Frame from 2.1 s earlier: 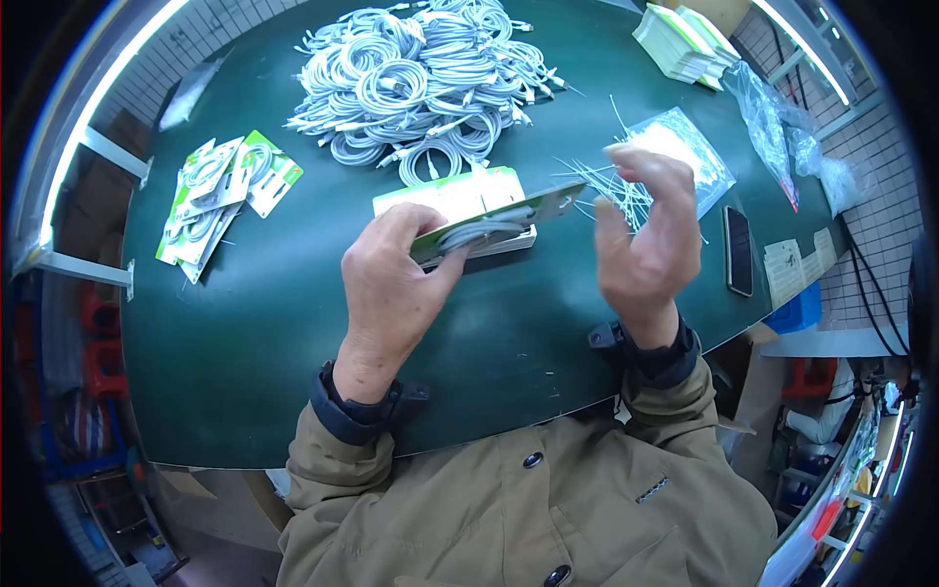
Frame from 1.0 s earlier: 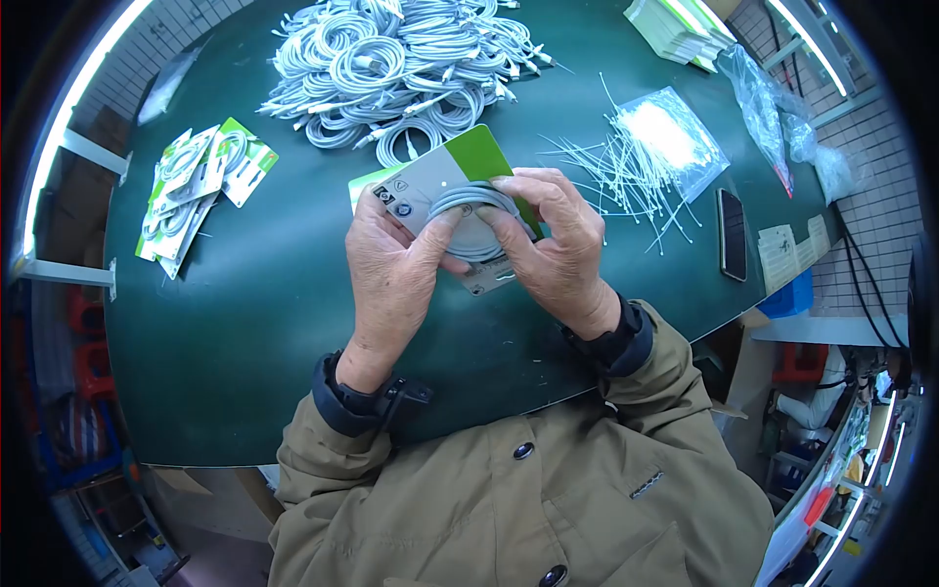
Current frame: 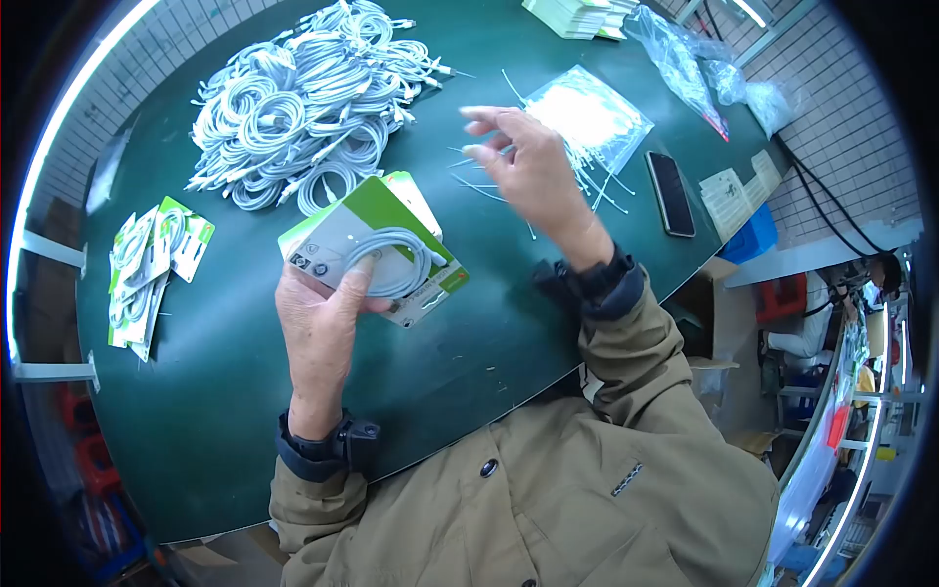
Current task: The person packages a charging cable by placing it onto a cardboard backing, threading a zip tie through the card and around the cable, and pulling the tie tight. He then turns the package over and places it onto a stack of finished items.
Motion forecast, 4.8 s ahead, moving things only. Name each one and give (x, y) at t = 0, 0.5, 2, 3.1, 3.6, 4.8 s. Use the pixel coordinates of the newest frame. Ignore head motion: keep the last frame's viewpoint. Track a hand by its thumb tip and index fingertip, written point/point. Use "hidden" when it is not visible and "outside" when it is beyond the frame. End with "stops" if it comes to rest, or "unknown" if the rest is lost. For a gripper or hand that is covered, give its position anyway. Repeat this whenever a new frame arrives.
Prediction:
green and white backing card: (379, 249) (404, 273) (343, 256) (336, 247) (337, 256) (327, 262)
coiled white charging cable: (389, 264) (422, 287) hidden hidden hidden hidden
white zip tie: hidden hidden (432, 188) (411, 180) (453, 238) (399, 283)
left hand: (366, 259)/(346, 228) (409, 287)/(397, 267) (356, 275)/(344, 247) (352, 271)/(342, 246) (363, 276)/(340, 267) (368, 286)/(350, 278)
right hand: (472, 152)/(464, 112) (494, 165)/(491, 152) (429, 169)/(422, 167) (423, 180)/(415, 169) (408, 259)/(416, 229) (386, 289)/(384, 279)

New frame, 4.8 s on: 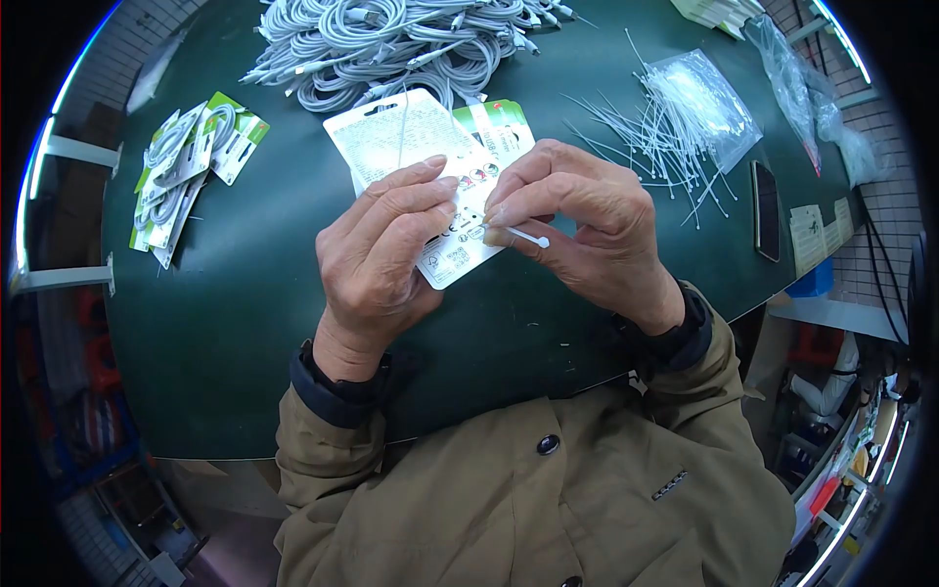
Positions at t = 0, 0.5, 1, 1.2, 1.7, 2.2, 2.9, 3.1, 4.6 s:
green and white backing card: (420, 185) (546, 280) (461, 207) (460, 214) (467, 231) (465, 216) (443, 192) (445, 193) (491, 231)
coiled white charging cable: hidden hidden (471, 217) (466, 219) (475, 232) (477, 229) (461, 196) (464, 197) (503, 232)
white zip tie: (516, 233) (602, 189) hidden hidden hidden hidden (464, 204) (468, 204) (517, 133)
left hand: (465, 225)/(448, 210) (519, 265)/(532, 245) (398, 162)/(420, 138) (399, 164)/(420, 148) (414, 170)/(431, 155) (462, 200)/(449, 153) (431, 180)/(426, 145) (435, 180)/(429, 144) (486, 210)/(476, 161)
right hand: (495, 235)/(501, 224) (563, 246)/(560, 229) (522, 197)/(514, 173) (497, 211)/(477, 199) (485, 211)/(476, 201) (488, 199)/(505, 191) (480, 259)/(500, 247) (485, 261)/(505, 247) (509, 168)/(514, 153)

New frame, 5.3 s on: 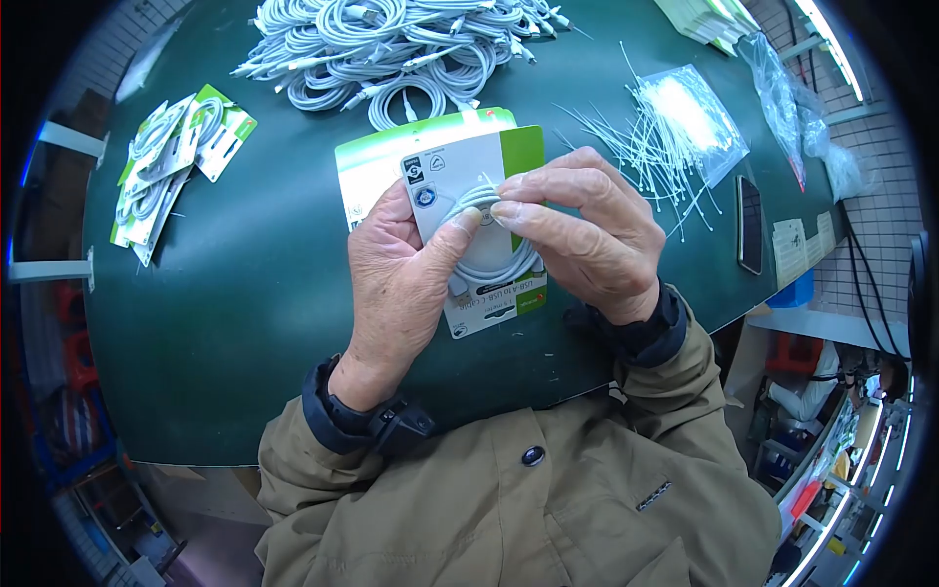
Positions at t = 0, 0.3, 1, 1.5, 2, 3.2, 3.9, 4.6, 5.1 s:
green and white backing card: (478, 230) (475, 228) (480, 232) (480, 232) (477, 233) (514, 247) (514, 255) (480, 267) (455, 213)
coiled white charging cable: (490, 239) (488, 236) (490, 241) (490, 241) (489, 245) (524, 268) (526, 278) (490, 273) (480, 279)
white zip tie: (491, 191) (495, 217) (503, 220) (501, 220) (497, 222) (518, 247) (512, 241) hidden hidden
left hand: (472, 213)/(466, 167) (474, 216)/(461, 166) (476, 220)/(467, 168) (479, 218)/(470, 170) (480, 213)/(474, 177) (503, 246)/(482, 179) (512, 255)/(492, 188) (489, 227)/(472, 188) (449, 201)/(417, 173)
right hand: (513, 219)/(502, 208) (511, 212)/(508, 197) (507, 200)/(506, 188) (502, 199)/(505, 187) (504, 206)/(496, 195) (532, 193)/(505, 194) (502, 185)/(520, 185) (550, 138)/(540, 145) (504, 195)/(491, 168)

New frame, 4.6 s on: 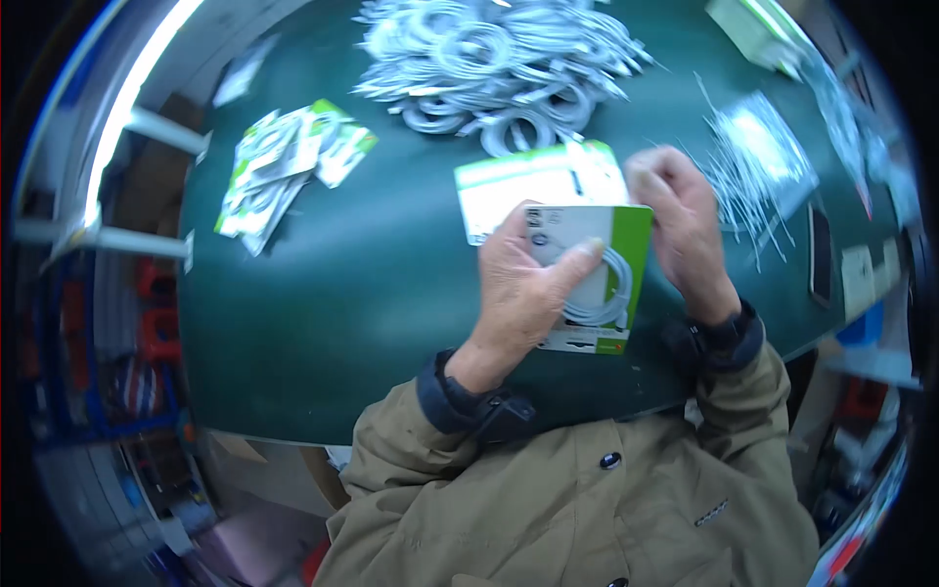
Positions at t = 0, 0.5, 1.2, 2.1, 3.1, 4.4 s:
green and white backing card: (587, 279) (523, 269) (528, 360) (529, 396) (545, 318) (661, 239)
coiled white charging cable: (594, 285) (576, 329) (557, 372) (548, 404) (545, 310) (675, 233)
left hand: (595, 246)/(582, 212) (563, 222)/(535, 197) (560, 277)/(505, 257) (537, 306)/(464, 275) (540, 263)/(506, 215) (638, 254)/(626, 240)
right hand: (643, 172)/(635, 177) (607, 220)/(594, 196) (564, 289)/(556, 234) (546, 336)/(545, 266) (590, 257)/(570, 200) (634, 197)/(622, 187)

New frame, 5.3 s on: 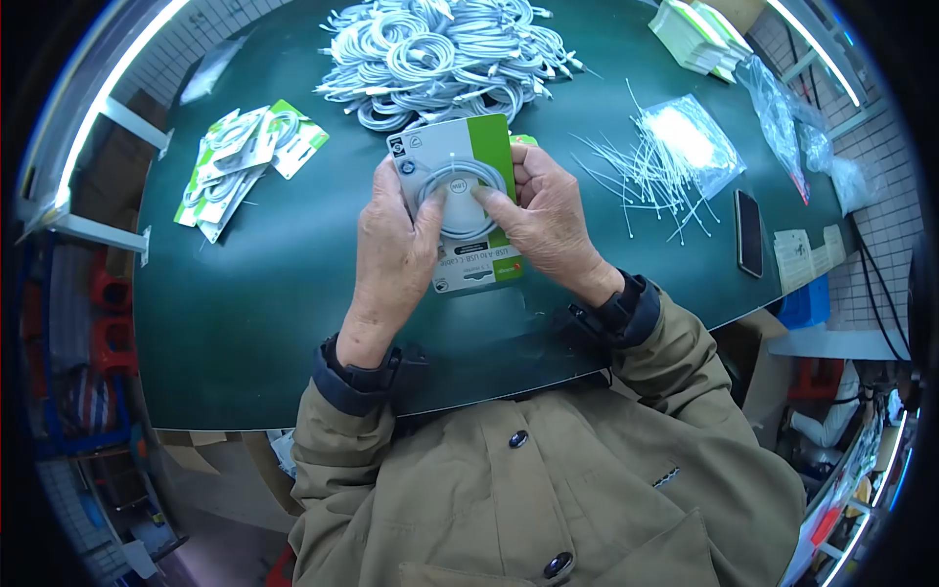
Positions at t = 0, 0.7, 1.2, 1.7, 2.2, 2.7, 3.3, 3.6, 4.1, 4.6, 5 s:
green and white backing card: (459, 203) (465, 225) (224, 225) (220, 241) stops
coiled white charging cable: (461, 201) (463, 220) (214, 227) (211, 246) stops
coiled white charging cable: hidden hidden hidden hidden (428, 74) (449, 98) (488, 180) (485, 172) (499, 157) (474, 199) (466, 219)
left hand: (438, 191)/(423, 163) (463, 271)/(448, 228) (225, 241)/(207, 234) (350, 146)/(344, 121) (424, 82)/(422, 67) (421, 115)/(422, 89) (471, 208)/(496, 193) (435, 189)/(449, 158) (447, 151)/(483, 139) (422, 163)/(464, 153) (454, 192)/(473, 193)
right hand: (476, 191)/(480, 161) (491, 205)/(486, 164) (499, 195)/(488, 181) (500, 198)/(489, 209) (496, 205)/(493, 215) (485, 216)/(476, 227) (531, 155)/(489, 173) (538, 155)/(498, 153) (550, 154)/(508, 153) (515, 174)/(484, 203) (487, 199)/(491, 236)

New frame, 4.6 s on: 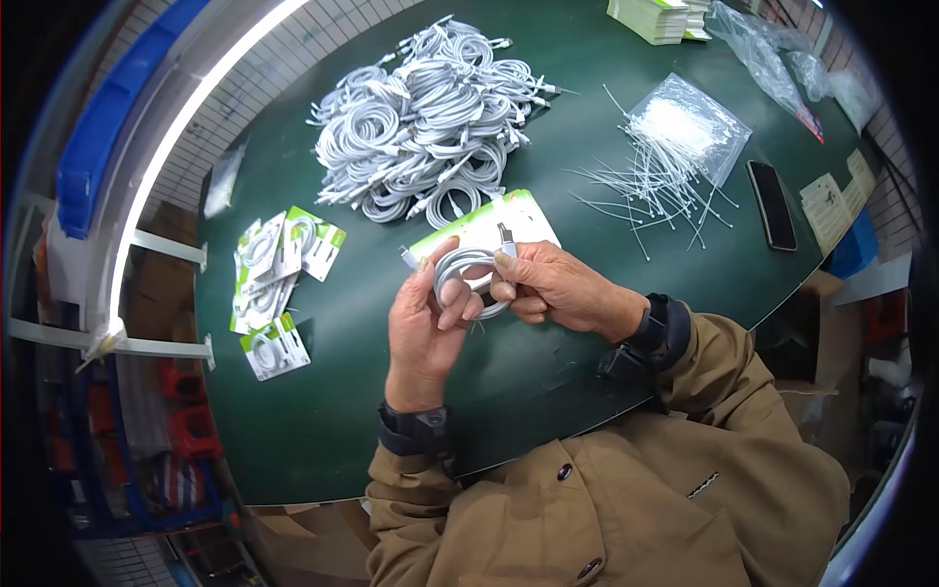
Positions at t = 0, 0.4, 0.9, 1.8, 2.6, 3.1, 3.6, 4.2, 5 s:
coiled white charging cable: (472, 283) (474, 299) (486, 314) (478, 319) (472, 275) (481, 288) (473, 286) (505, 296) (506, 271)
left hand: (418, 262)/(453, 240) (455, 279)/(475, 272) (489, 320)/(492, 286) (481, 308)/(466, 276) (540, 311)/(501, 250) (508, 317)/(499, 306) (511, 322)/(504, 320) (514, 338)/(530, 328) (503, 309)/(509, 301)
right hand: (500, 252)/(482, 284) (486, 277)/(503, 307) (499, 314)/(517, 328) (496, 317)/(509, 336) (498, 271)/(491, 284) (507, 278)/(479, 247) (514, 308)/(482, 287) (526, 311)/(515, 297) (531, 299)/(512, 273)

